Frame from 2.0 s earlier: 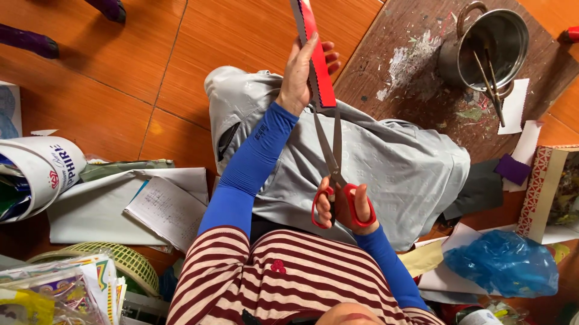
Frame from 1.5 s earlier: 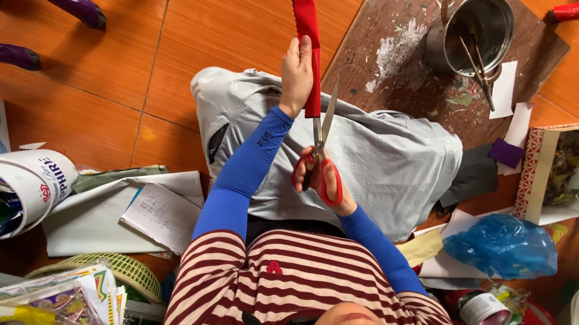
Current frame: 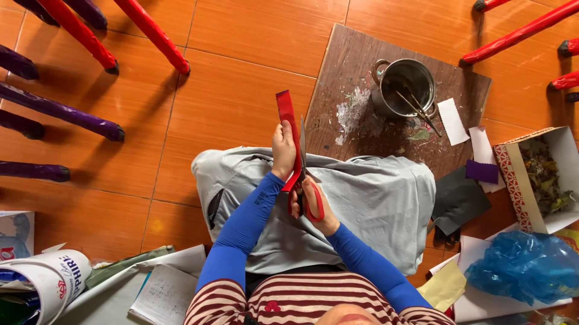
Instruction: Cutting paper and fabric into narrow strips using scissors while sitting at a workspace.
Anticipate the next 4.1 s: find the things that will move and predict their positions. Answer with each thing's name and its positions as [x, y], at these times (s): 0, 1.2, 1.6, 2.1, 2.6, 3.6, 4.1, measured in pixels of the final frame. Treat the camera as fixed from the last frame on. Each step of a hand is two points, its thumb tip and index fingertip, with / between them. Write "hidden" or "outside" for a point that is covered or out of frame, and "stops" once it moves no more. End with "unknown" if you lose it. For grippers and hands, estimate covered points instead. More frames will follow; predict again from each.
red-handled scissors: [304, 176] [320, 156] [329, 157] [335, 136] [337, 124] stops
stack of red paper strips: [292, 140] [302, 158] [293, 133] [268, 133] [273, 115] stops
left hand: [284, 120]/[293, 131] [301, 128]/[308, 139] [285, 123]/[294, 130] [246, 115]/[252, 118] [166, 97]/[150, 62] [166, 111]/[151, 86] [182, 93]/[171, 75]
right hand: [308, 179]/[295, 188] [314, 161]/[301, 166] [305, 154]/[318, 136] [323, 149]/[331, 141] [537, 189]/[559, 192] [456, 138]/[465, 131] [392, 116]/[394, 107]

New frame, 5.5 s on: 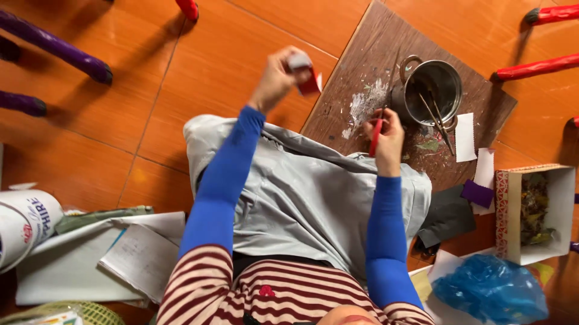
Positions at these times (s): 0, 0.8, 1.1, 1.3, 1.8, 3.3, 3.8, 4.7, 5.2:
red-handled scissors: [377, 131] [419, 143] [357, 153] [327, 184] [309, 163] [304, 166] [308, 156] [343, 131] [307, 159]
stack of red paper strips: [306, 74] [339, 136] [298, 89] [289, 87] [296, 92] [298, 134] [305, 139] [326, 111] [289, 77]
left hand: [311, 75]/[308, 62] [331, 147]/[343, 144] [296, 85]/[311, 81] [283, 76]/[297, 69] [293, 81]/[307, 77] [291, 86]/[308, 91] [301, 92]/[304, 105] [316, 129]/[321, 132] [286, 68]/[298, 68]
right hand: [365, 124]/[376, 111] [378, 109]/[395, 96] [355, 154]/[347, 148] [319, 185]/[318, 173] [303, 172]/[310, 163] [297, 171]/[298, 168] [298, 160]/[300, 154] [338, 134]/[326, 133] [301, 172]/[302, 161]

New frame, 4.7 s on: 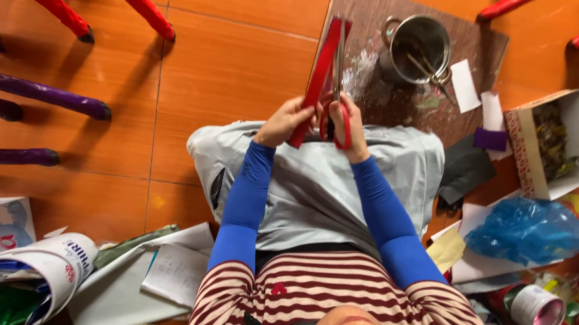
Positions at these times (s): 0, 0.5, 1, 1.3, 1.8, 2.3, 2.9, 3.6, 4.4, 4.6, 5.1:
red-handled scissors: [337, 97] [312, 138] [306, 143] [307, 137] [311, 138] [309, 134] [314, 125] [310, 117] [373, 102] stops
stack of red paper strips: [318, 83] [253, 52] [236, 55] [255, 61] [263, 76] [269, 81] [306, 83] [305, 74] [373, 85] [385, 90] [385, 89]
left hand: [312, 104]/[318, 106] [268, 48]/[280, 45] [253, 45]/[270, 46] [265, 51]/[282, 54] [272, 53]/[287, 54] [276, 57]/[287, 58] [300, 73]/[301, 77] [263, 67]/[263, 67] [303, 97]/[305, 93] [309, 102]/[312, 97] [310, 103]/[313, 97]
right hand: [336, 104]/[324, 106] [307, 152]/[305, 141] [299, 151]/[304, 147] [297, 144]/[301, 142] [299, 145]/[305, 144] [296, 139]/[301, 139] [301, 127]/[306, 122] [305, 136]/[310, 108] [347, 99]/[348, 92] [331, 103]/[328, 97] [327, 107]/[326, 101]

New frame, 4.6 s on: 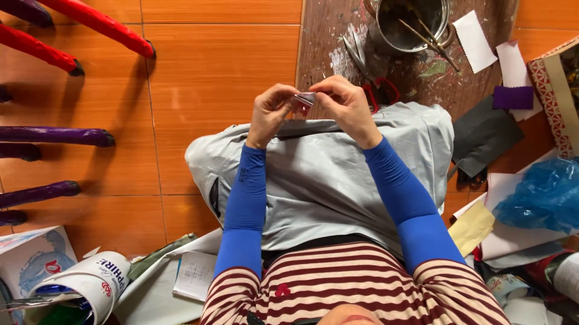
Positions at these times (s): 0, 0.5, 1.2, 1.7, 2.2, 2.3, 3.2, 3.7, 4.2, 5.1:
stack of red paper strips: [304, 103] [300, 103] [292, 89] [268, 109] [266, 122] [283, 126] [275, 113] [186, 139] stops
folded white paper sheet: hidden hidden hidden hidden hidden hidden outside outside [220, 283] [119, 204]
left hand: [296, 99]/[298, 93] [297, 99]/[300, 93] [278, 81]/[278, 77] [289, 79]/[292, 70] [325, 101]/[318, 69] [330, 104]/[325, 79] [289, 115]/[279, 110] [250, 161]/[244, 156] [223, 295]/[219, 299] [142, 146]/[143, 150]
right hand: [317, 97]/[313, 92] [313, 102]/[310, 96] [324, 95]/[327, 82] [309, 107]/[298, 102] [321, 92]/[312, 88] [346, 84]/[340, 76] [478, 116]/[480, 109] [477, 115]/[483, 108] [458, 110]/[467, 100] [369, 88]/[374, 85]

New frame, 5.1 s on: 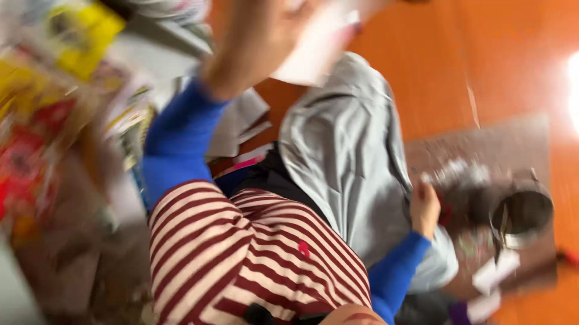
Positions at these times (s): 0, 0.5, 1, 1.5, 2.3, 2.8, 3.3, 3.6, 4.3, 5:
red-handled scissors: [448, 199] [448, 199] [448, 199] [437, 175] [407, 183] [425, 171] [422, 171] [428, 170] [448, 166] [468, 147]
folded white paper sheet: [317, 45] [516, 111] [542, 112] [527, 85] [521, 94] [519, 102] [531, 102] [528, 109] [502, 137] [478, 123]
left hand: [318, 0]/[308, 1] [433, 104]/[437, 88] [429, 106]/[435, 101] [425, 92]/[430, 83] [427, 99]/[427, 96] [427, 104]/[428, 100] [428, 106]/[436, 97] [426, 107]/[432, 101] [412, 123]/[413, 121] [406, 116]/[409, 110]
right hand: [417, 184]/[419, 186] [443, 137]/[451, 131] [445, 150]/[439, 144] [414, 189]/[443, 175] [386, 178]/[396, 168] [401, 163]/[406, 159] [401, 163]/[397, 161] [407, 161]/[400, 159] [434, 161]/[415, 154] [456, 133]/[431, 135]

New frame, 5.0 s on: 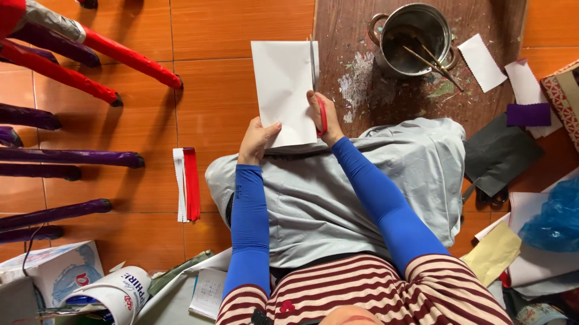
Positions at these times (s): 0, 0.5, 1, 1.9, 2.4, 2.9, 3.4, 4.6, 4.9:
red-handled scissors: [316, 95] [301, 95] [322, 101] [303, 137] [300, 138] [305, 137] [304, 137] [292, 94] [299, 100]
folded white paper sheet: [285, 93] [273, 93] [227, 79] [252, 82] [254, 86] [268, 85] [268, 85] [266, 99] [254, 87]
left hand: [281, 124]/[282, 116] [275, 122]/[275, 116] [251, 109]/[247, 103] [259, 107]/[260, 105] [260, 108]/[261, 105] [274, 117]/[273, 127] [273, 119]/[274, 119] [277, 129]/[276, 123] [272, 124]/[273, 122]
right hand: [309, 92]/[309, 107] [293, 91]/[297, 107] [321, 103]/[318, 109] [302, 146]/[301, 139] [299, 145]/[299, 144] [301, 140]/[301, 146] [307, 138]/[299, 143] [286, 93]/[292, 109] [296, 101]/[296, 110]

